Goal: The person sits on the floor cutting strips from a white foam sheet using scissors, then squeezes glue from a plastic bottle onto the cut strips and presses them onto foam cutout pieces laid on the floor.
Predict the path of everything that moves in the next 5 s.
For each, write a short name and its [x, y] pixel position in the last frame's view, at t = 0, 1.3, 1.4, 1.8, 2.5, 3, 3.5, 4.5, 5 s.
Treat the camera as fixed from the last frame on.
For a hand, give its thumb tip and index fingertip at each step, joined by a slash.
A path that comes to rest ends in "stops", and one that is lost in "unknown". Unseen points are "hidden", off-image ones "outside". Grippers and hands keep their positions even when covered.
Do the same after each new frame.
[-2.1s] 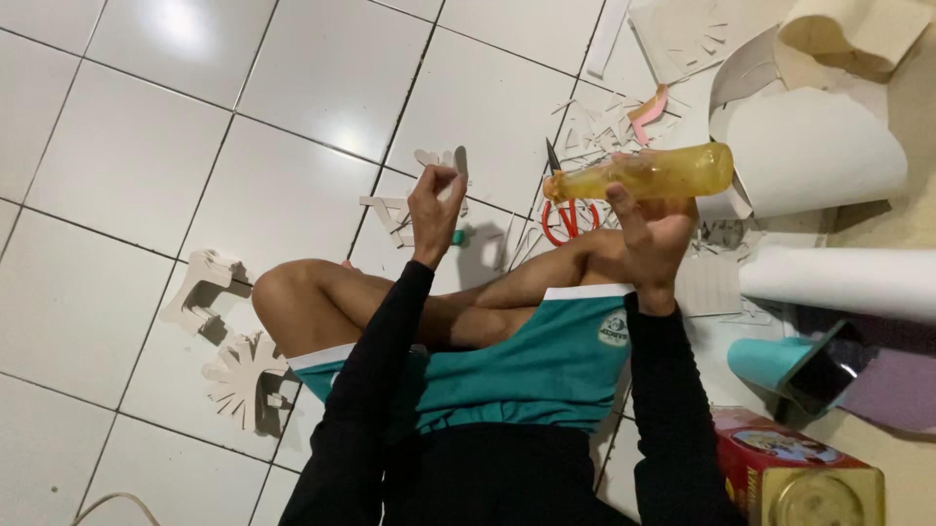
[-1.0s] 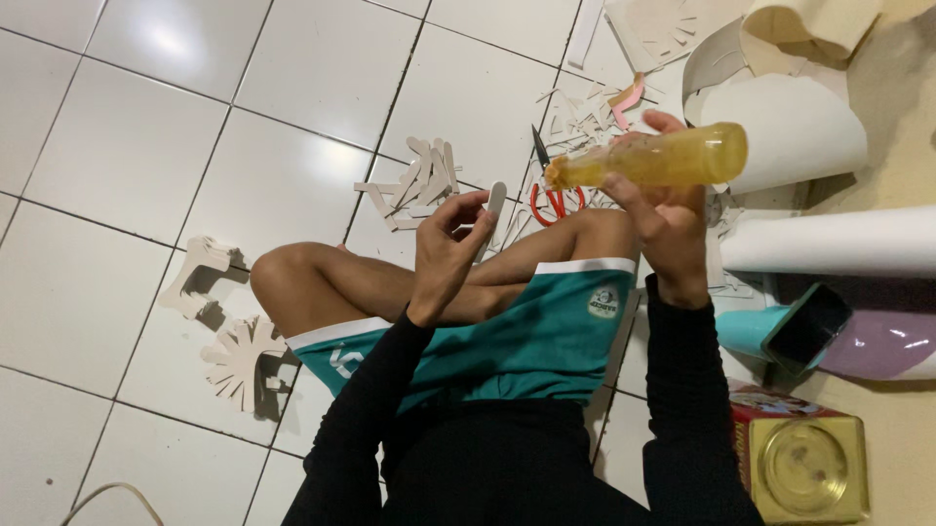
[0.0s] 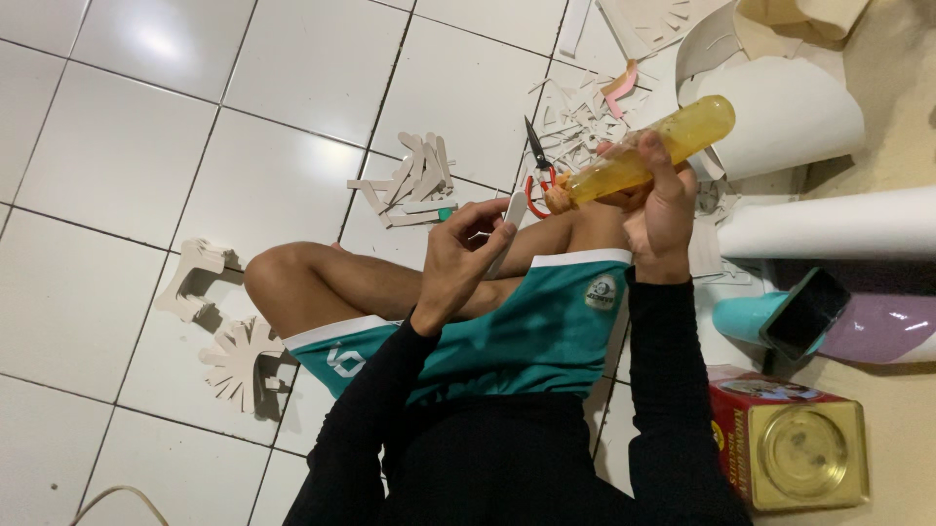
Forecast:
plastic bottle of yellow glue: [643, 153] [661, 146] [664, 145] [671, 140] [664, 136] [660, 190] [620, 223] [635, 143] [636, 155]
white rounded foam strip: [506, 231] [512, 231] [512, 230] [511, 228] [506, 228] [507, 226] [503, 233] [486, 227] [498, 233]
left hand: [510, 228]/[511, 205] [518, 227]/[520, 201] [517, 227]/[520, 200] [514, 224]/[517, 199] [510, 224]/[512, 197] [511, 221]/[512, 198] [508, 230]/[508, 209] [489, 225]/[487, 199] [502, 230]/[502, 206]
right hand: [654, 135]/[638, 133] [663, 136]/[653, 130] [661, 139]/[654, 133] [657, 143]/[662, 120] [661, 125]/[649, 118] [636, 189]/[663, 160] [577, 217]/[623, 187] [646, 154]/[631, 127] [652, 143]/[636, 134]

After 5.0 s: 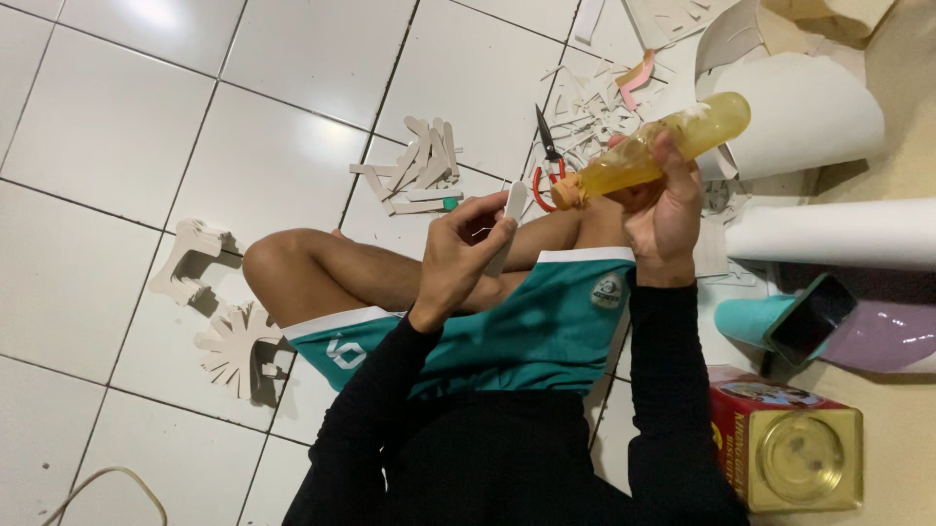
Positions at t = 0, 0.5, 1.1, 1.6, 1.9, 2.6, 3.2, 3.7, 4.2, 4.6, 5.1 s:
plastic bottle of yellow glue: [654, 150] [672, 145] [659, 196] [633, 219] [643, 216] [665, 177] [648, 199] [629, 160] [580, 200] [584, 196] [578, 191]
white rounded foam strip: [506, 226] [518, 229] [517, 229] [511, 231] [507, 228] [508, 230] [509, 231] [498, 196] [511, 63] stops
left hand: [510, 224]/[511, 198] [523, 227]/[525, 199] [522, 226]/[523, 197] [516, 226]/[519, 199] [511, 224]/[512, 200] [513, 226]/[516, 197] [514, 227]/[516, 199] [495, 201]/[496, 178] [500, 63]/[487, 52] [476, 72]/[462, 61] [459, 153]/[445, 142]
right hand: [672, 140]/[654, 129] [684, 131]/[674, 117] [622, 193]/[665, 163] [594, 215]/[635, 187] [597, 214]/[638, 183] [634, 185]/[673, 148] [600, 194]/[652, 166] [599, 152]/[627, 138] [588, 195]/[581, 187] [591, 189]/[586, 181] [584, 184]/[576, 176]

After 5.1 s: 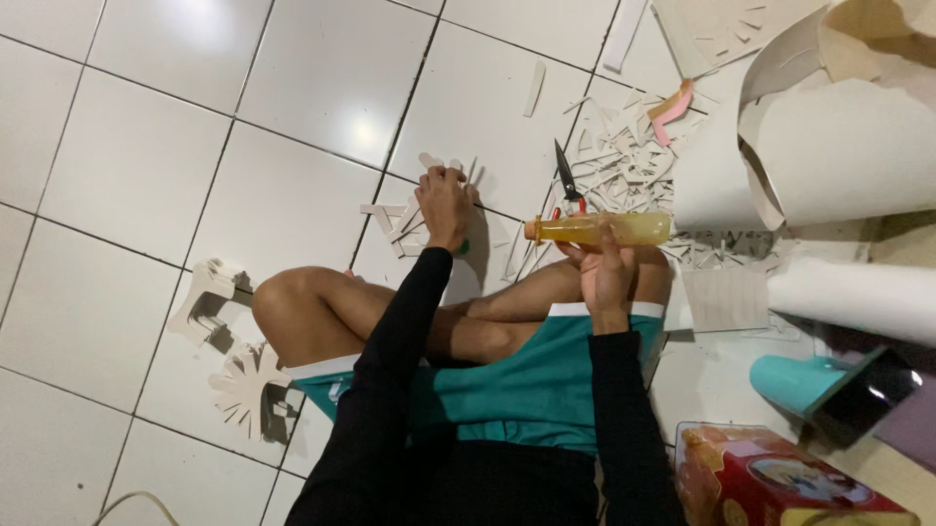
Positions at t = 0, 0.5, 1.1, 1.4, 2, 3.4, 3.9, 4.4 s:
plastic bottle of yellow glue: [601, 229] [642, 249] [612, 269] [605, 267] [619, 257] [635, 218] [601, 233] [606, 219]
white rounded foam strip: [471, 178] [496, 253] [495, 289] [493, 291] [485, 284] [501, 112] [521, 82] [517, 85]
left hand: [476, 182]/[462, 172] [498, 245]/[493, 225] [501, 273]/[502, 246] [501, 277]/[503, 248] [492, 271]/[493, 242] [496, 102]/[476, 86] [518, 74]/[493, 61] [446, 181]/[433, 183]
right hand: [608, 224]/[600, 211] [605, 246]/[644, 214] [564, 267]/[604, 236] [558, 262]/[589, 233] [579, 256]/[621, 223] [635, 213]/[634, 201] [605, 229]/[602, 221] [618, 211]/[608, 202]

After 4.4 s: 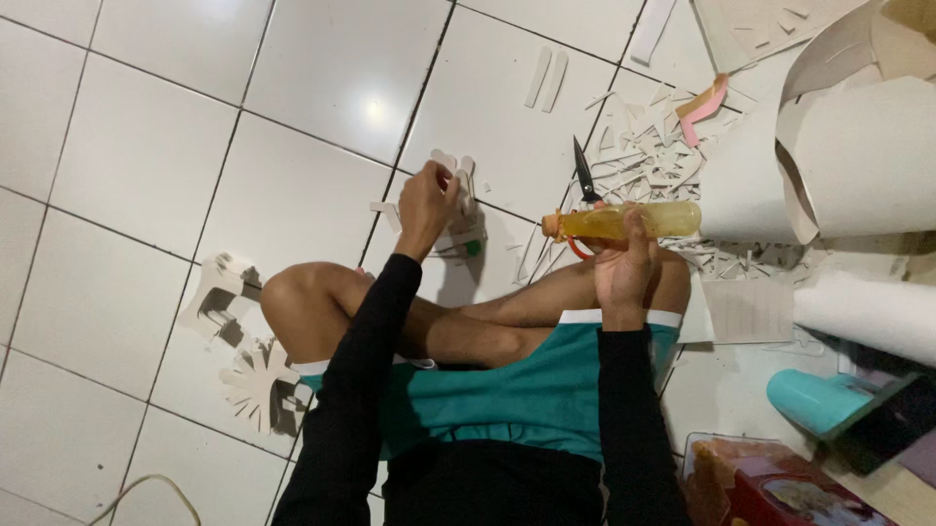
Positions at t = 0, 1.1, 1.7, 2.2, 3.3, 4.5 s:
plastic bottle of yellow glue: [624, 222] [613, 237] [633, 236] [611, 232] [618, 268] [617, 218]
white rounded foam strip: hidden hidden hidden hidden [472, 250] [510, 274]
left hand: [458, 175]/[445, 177] [453, 228]/[450, 216] [486, 163]/[461, 150] [499, 194]/[472, 171] [476, 244]/[473, 216] [508, 265]/[514, 232]
right hand: [638, 215]/[627, 203] [611, 231]/[615, 207] [635, 230]/[635, 210] [616, 228]/[612, 209] [577, 270]/[628, 227] [580, 211]/[624, 181]

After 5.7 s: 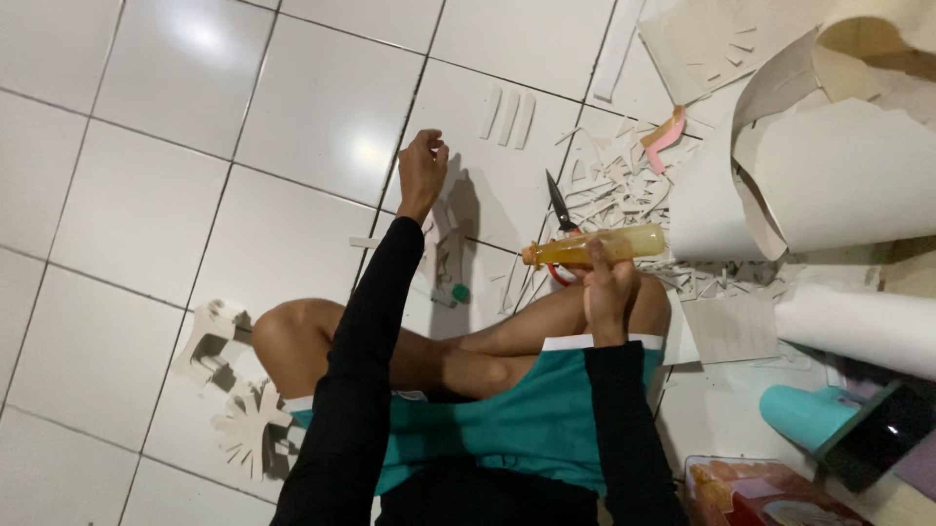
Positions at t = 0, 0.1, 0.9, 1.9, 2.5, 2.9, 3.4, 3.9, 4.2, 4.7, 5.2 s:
plastic bottle of yellow glue: [595, 247] [598, 250] [579, 279] [571, 302] [577, 299] [564, 301] [581, 257] [609, 239] [604, 238] [591, 220] [574, 244]
white rounded foam strip: hidden hidden hidden [476, 311] [476, 320] [477, 320] [477, 298] [472, 119] [474, 112] stops
left hand: [446, 135]/[438, 121] [429, 161]/[423, 148] [411, 249]/[401, 242] [478, 293]/[478, 272] [478, 302]/[483, 279] [479, 301]/[482, 274] [483, 288]/[488, 263] [469, 108]/[455, 95] [467, 96]/[457, 88] [421, 155]/[407, 138] [409, 244]/[398, 232]
right hand: [598, 240]/[593, 233] [598, 243]/[594, 236] [585, 271]/[570, 263] [536, 304]/[567, 272] [539, 296]/[574, 267] [525, 305]/[555, 272] [549, 257]/[588, 228] [619, 233]/[616, 223] [613, 230]/[608, 219] [596, 206]/[588, 200] [576, 228]/[571, 219]

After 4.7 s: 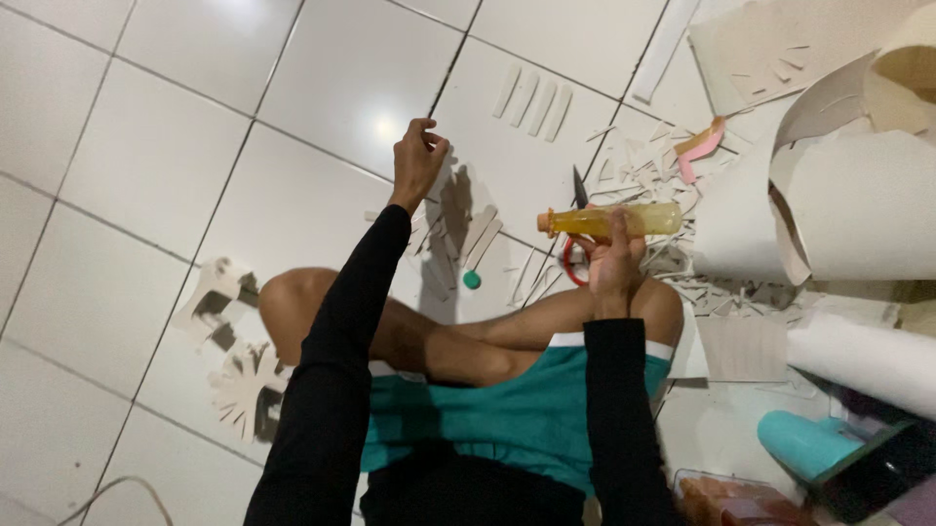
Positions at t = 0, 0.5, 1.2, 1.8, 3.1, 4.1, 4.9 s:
plastic bottle of yellow glue: [613, 221] [593, 243] [577, 253] [583, 308] [619, 249] [579, 250] [586, 238]
white rounded foam strip: hidden hidden [446, 229] [473, 297] [471, 229] [495, 84] [491, 85]
left hand: [448, 134]/[435, 115] [425, 224]/[414, 210] [454, 209]/[449, 206] [481, 286]/[482, 262] [472, 224]/[459, 198] [492, 83]/[476, 56] [437, 215]/[428, 204]
right hand: [621, 207]/[612, 201] [599, 228]/[593, 218] [574, 238]/[575, 224] [548, 307]/[592, 275] [612, 246]/[628, 223] [581, 242]/[579, 235] [583, 221]/[582, 217]

